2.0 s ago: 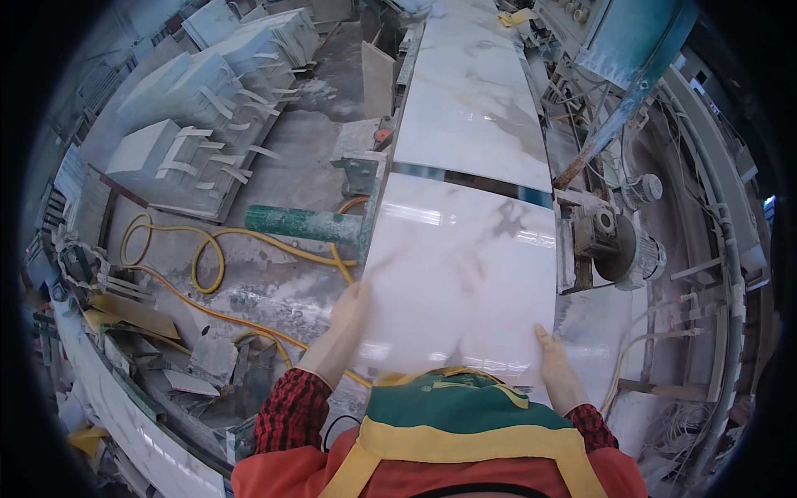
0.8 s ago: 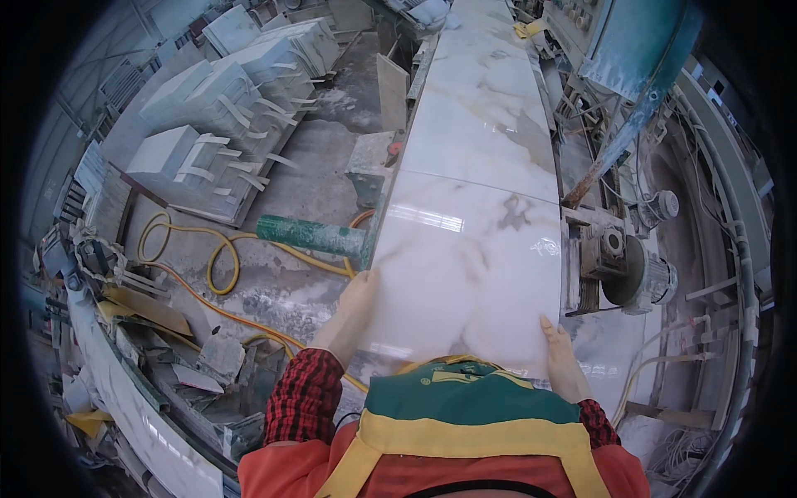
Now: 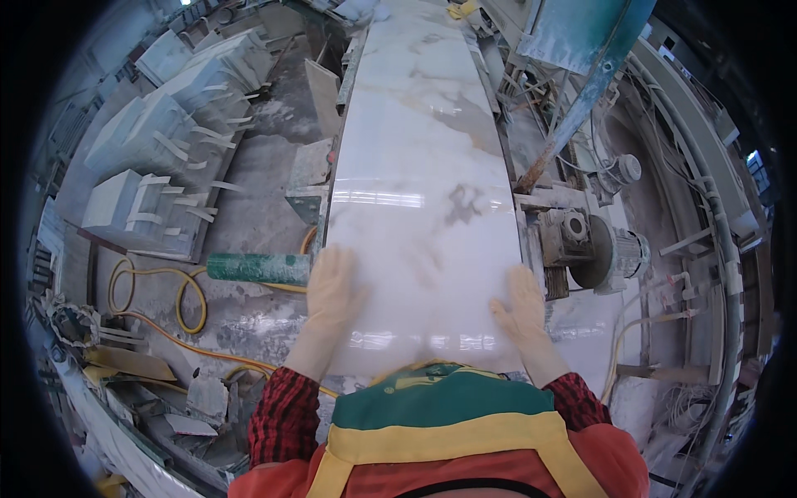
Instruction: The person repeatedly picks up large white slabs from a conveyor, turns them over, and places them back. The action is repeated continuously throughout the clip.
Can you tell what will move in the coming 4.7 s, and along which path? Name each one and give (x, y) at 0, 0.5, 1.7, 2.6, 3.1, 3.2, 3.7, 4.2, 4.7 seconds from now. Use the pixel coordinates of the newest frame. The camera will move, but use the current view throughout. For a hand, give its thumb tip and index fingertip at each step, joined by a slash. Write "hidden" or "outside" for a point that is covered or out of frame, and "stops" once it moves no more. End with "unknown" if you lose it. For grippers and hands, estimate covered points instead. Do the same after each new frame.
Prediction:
white marble-patterned slab: (425, 266) (415, 232) (422, 261) (431, 285) (423, 280) (422, 283) (430, 281) (428, 257) (437, 270)
left hand: (361, 283)/(348, 249) (379, 268)/(373, 235) (327, 344)/(342, 337) (337, 324)/(348, 316) (340, 321)/(349, 314) (340, 322)/(349, 315) (339, 317)/(353, 313) (330, 318)/(347, 308) (351, 323)/(360, 319)
right hand: (496, 301)/(515, 271) (446, 221)/(467, 191) (431, 208)/(449, 181) (390, 342)/(370, 326) (490, 332)/(478, 310) (501, 334)/(491, 309) (423, 329)/(411, 305) (331, 320)/(317, 295) (428, 324)/(413, 301)

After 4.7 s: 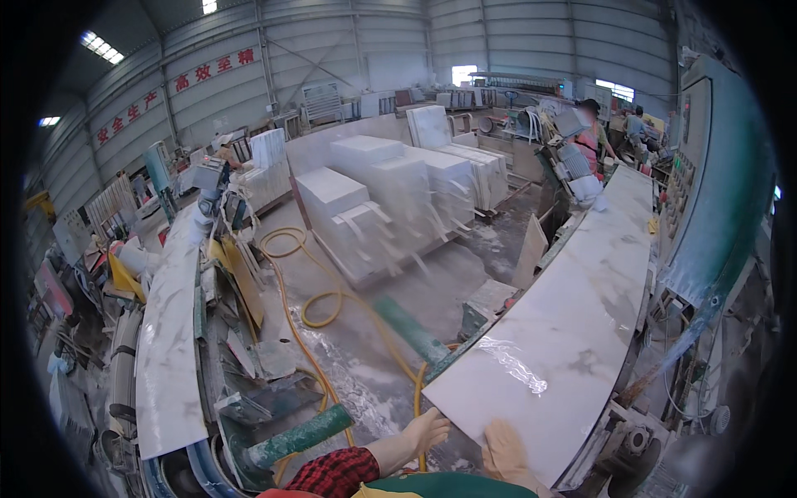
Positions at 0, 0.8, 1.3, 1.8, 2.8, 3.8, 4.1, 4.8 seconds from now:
white marble-patterned slab: (529, 393) (526, 391) (502, 386) (441, 400) stops
white marble-patterned slab: (168, 392) (168, 392) (168, 392) (168, 392) (168, 392) (152, 410) (146, 410) (135, 406)
left hand: (439, 408)/(443, 415) (412, 442)/(421, 449) outside outside (164, 494)/(154, 486) (170, 458)/(159, 443) (167, 460)/(157, 445) (167, 463)/(159, 449)
right hand: (484, 450)/(489, 428) (468, 443)/(469, 409) (502, 415)/(487, 390) (454, 402)/(444, 377) (203, 454)/(191, 435) (204, 419)/(203, 400) (200, 420)/(202, 402) (195, 421)/(194, 405)

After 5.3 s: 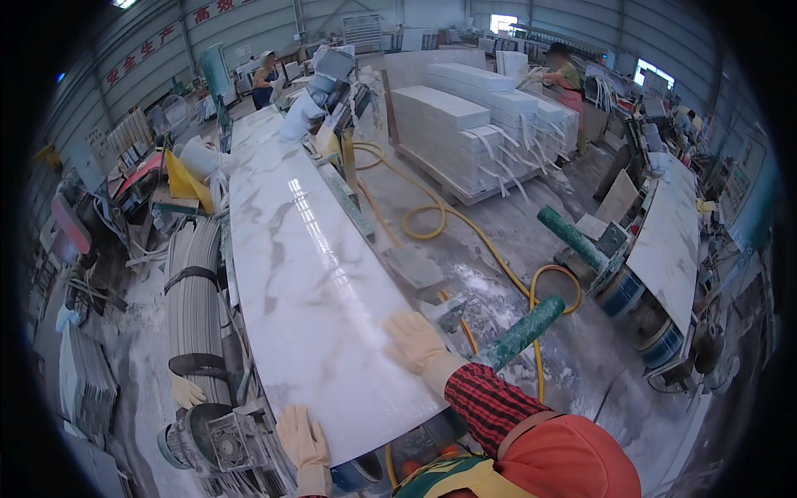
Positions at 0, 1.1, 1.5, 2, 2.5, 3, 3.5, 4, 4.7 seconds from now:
white marble-patterned slab: (334, 346) (335, 354) (337, 357) (336, 365) (340, 372) (343, 373) (348, 376) (354, 382) (358, 388)
left hand: (316, 427)/(301, 409) (320, 433)/(304, 416) (321, 435)/(306, 418) (327, 437)/(310, 421) (330, 440)/(312, 424) (330, 442)/(313, 427) (331, 443)/(316, 430) (331, 444)/(315, 427) (322, 423)/(306, 406)

